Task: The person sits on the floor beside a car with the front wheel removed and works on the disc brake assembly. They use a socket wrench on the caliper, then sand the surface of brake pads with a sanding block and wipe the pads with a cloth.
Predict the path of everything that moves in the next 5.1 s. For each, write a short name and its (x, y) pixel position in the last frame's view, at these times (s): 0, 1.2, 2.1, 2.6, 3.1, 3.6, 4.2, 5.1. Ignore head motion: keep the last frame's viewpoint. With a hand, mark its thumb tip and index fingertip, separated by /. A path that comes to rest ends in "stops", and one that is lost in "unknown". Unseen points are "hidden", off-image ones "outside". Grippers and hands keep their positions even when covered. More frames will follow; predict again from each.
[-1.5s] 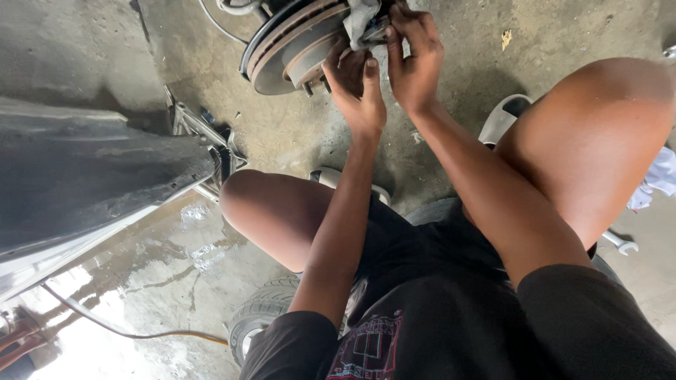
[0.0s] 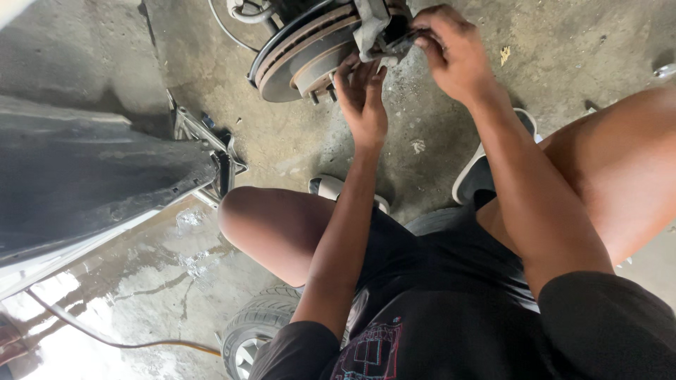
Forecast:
grey brake pad: hidden (378, 116) (306, 237) (293, 346) (245, 320) (287, 187) (336, 122) (354, 148)
grey and yellow sandpaper sheet: hidden hidden hidden hidden (224, 277) (307, 133) (357, 145) (341, 92)
left hand: (374, 74)/(356, 55) (312, 108)/(375, 72) (282, 253)/(297, 219) (261, 356)/(280, 328) (205, 372)/(245, 286) (200, 192)/(314, 136) (300, 122)/(339, 90) (311, 123)/(357, 109)
right hand: (420, 36)/(419, 23) outside outside outside (343, 90)/(336, 81) (313, 172)/(281, 119) (370, 169)/(348, 149) (358, 151)/(340, 138)

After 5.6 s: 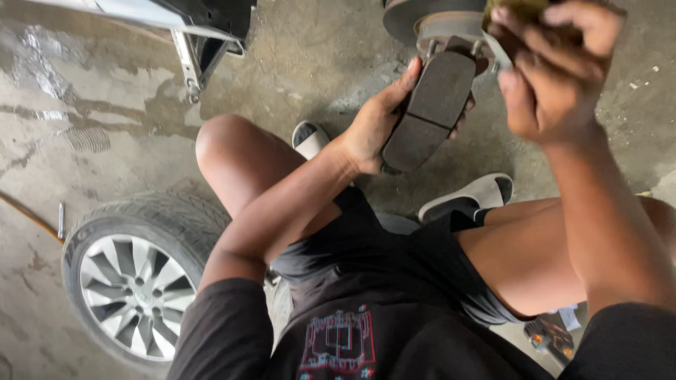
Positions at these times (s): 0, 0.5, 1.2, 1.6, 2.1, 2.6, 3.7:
grey brake pad: (429, 110) (424, 88) (428, 107) (430, 111) (431, 86) (425, 65) (432, 105)
grey and yellow sandpaper sheet: (523, 21) (404, 140) (420, 92) (546, 13) (404, 132) (410, 113) hidden
left hand: (408, 58)/(460, 77) (397, 50)/(451, 72) (407, 62)/(447, 80) (412, 64)/(458, 83) (401, 51)/(443, 67) (400, 25)/(446, 44) (411, 56)/(461, 78)
right hand: (450, 142)/(441, 105) (411, 162)/(398, 134) (439, 117)/(428, 94) (533, 58)/(538, 19) (428, 131)/(418, 111) (431, 112)/(414, 92) outside

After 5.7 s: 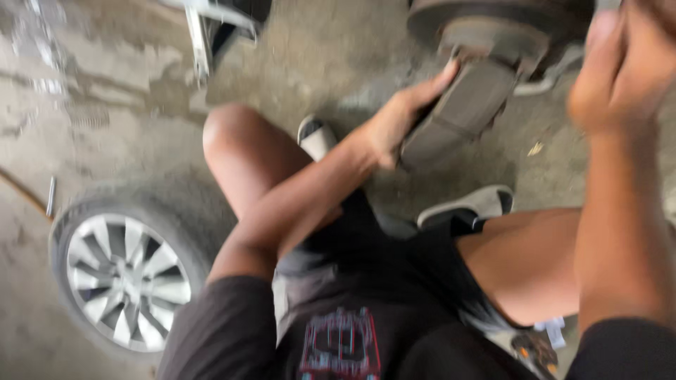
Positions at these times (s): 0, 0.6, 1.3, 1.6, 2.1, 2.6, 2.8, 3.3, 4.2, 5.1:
grey brake pad: (458, 114) (443, 145) (465, 84) (439, 86) (437, 77) (441, 91) (449, 97) (436, 120) (443, 72) (450, 80)
grey and yellow sandpaper sheet: hidden (478, 81) (435, 119) (490, 65) (498, 60) (491, 54) (524, 32) (485, 53) (489, 54) (519, 17)
left hand: (443, 63)/(485, 87) (451, 81)/(478, 98) (442, 51)/(486, 79) (431, 28)/(480, 51) (419, 19)/(470, 43) (433, 32)/(474, 63) (434, 43)/(477, 62) (442, 44)/(482, 74) (421, 20)/(469, 46) (439, 29)/(483, 42)
right hand: (574, 36)/(565, 10) (474, 132)/(463, 97) (441, 143)/(435, 109) (458, 113)/(448, 88) (471, 112)/(456, 86) (466, 105)/(452, 77) (469, 103)/(458, 83) (486, 98)/(471, 70) (468, 114)/(449, 88) (470, 94)/(458, 66)

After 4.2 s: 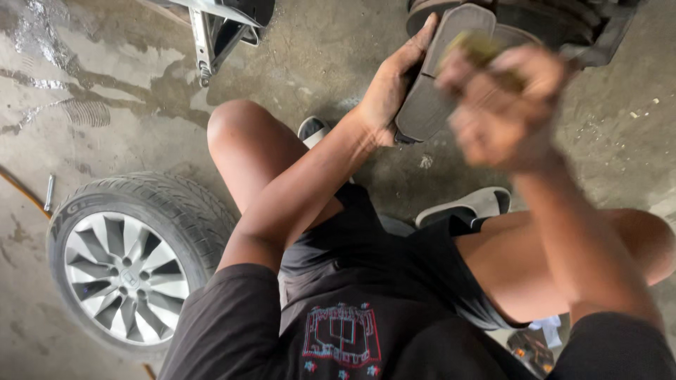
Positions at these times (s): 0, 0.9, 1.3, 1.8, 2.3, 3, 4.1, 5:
grey brake pad: (438, 74) (445, 82) (420, 67) (410, 77) (417, 68) (429, 87) (439, 82) (446, 86)
grey and yellow sandpaper sheet: (481, 57) (510, 22) (421, 148) (573, 79) (566, 75) (529, 96) (482, 86) (483, 84)
left hand: (417, 23)/(463, 49) (434, 33)/(477, 46) (400, 12)/(457, 31) (381, 22)/(446, 38) (384, 18)/(449, 23) (404, 37)/(457, 50) (413, 34)/(465, 51) (423, 42)/(473, 58)
right hand: (462, 114)/(444, 89) (464, 94)/(452, 68) (436, 163)/(415, 148) (630, 77)/(566, 58) (597, 74)/(536, 62) (546, 102)/(515, 87) (466, 103)/(472, 93) (455, 110)/(456, 96)

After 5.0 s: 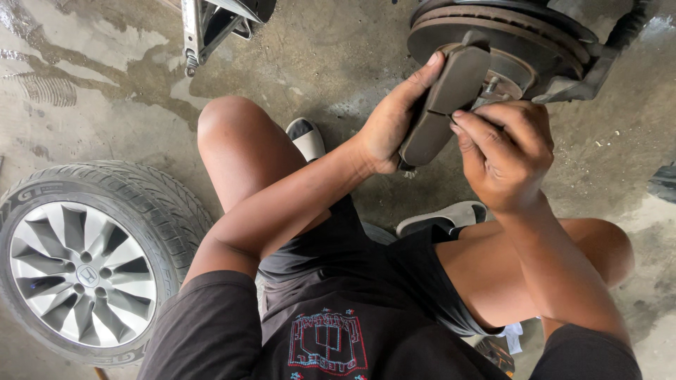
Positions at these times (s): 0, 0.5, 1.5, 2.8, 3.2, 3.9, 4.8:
grey brake pad: (446, 102) (450, 103) (458, 103) (456, 107) (446, 96) (445, 101) (421, 78)
grey and yellow sandpaper sheet: (484, 104) hidden hidden hidden hidden hidden (538, 79)
left hand: (428, 57)/(473, 78) (436, 59)/(474, 83) (444, 61)/(478, 74) (439, 60)/(480, 74) (436, 57)/(474, 70) (435, 60)/(475, 74) (390, 25)/(454, 39)
right hand: (454, 127)/(457, 114) (450, 124)/(453, 111) (459, 116)/(463, 109) (452, 122)/(456, 116) (453, 114)/(458, 109) (456, 116)/(457, 110) (522, 79)/(525, 69)

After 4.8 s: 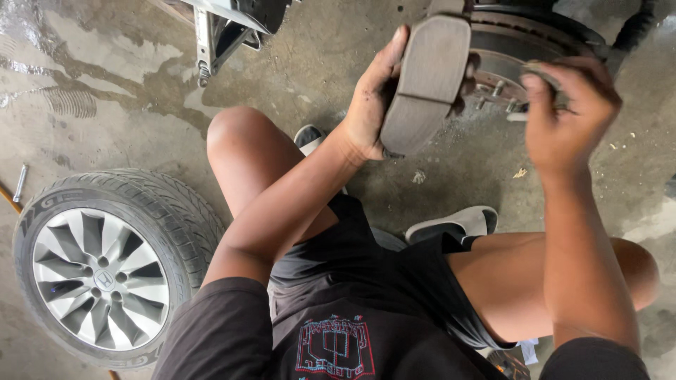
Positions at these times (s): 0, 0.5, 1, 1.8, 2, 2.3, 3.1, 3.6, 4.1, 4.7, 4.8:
grey brake pad: (426, 84) (449, 121) (437, 96) (435, 98) (436, 99) (437, 98) (430, 107) (427, 115) (442, 115) (440, 111) (429, 111)
grey and yellow sandpaper sheet: (544, 82) (539, 107) (545, 108) (559, 114) (476, 135) (438, 146) (450, 116) (449, 115) (440, 132) (428, 153) (533, 63)
left hand: (393, 34)/(458, 46) (434, 89)/(473, 80) (416, 50)/(463, 70) (412, 50)/(468, 67) (413, 55)/(463, 75) (414, 57)/(462, 85) (427, 60)/(467, 87) (430, 60)/(466, 89) (429, 68)/(465, 98) (424, 62)/(461, 85) (426, 59)/(462, 87)
right hand: (528, 83)/(531, 73) (558, 78)/(555, 53) (610, 74)/(565, 66) (572, 120)/(558, 80) (458, 157)/(486, 112) (428, 180)/(419, 148) (453, 125)/(431, 110) (466, 125)/(445, 104) (546, 85)/(534, 63) (462, 125)/(452, 107) (489, 111)/(469, 97)

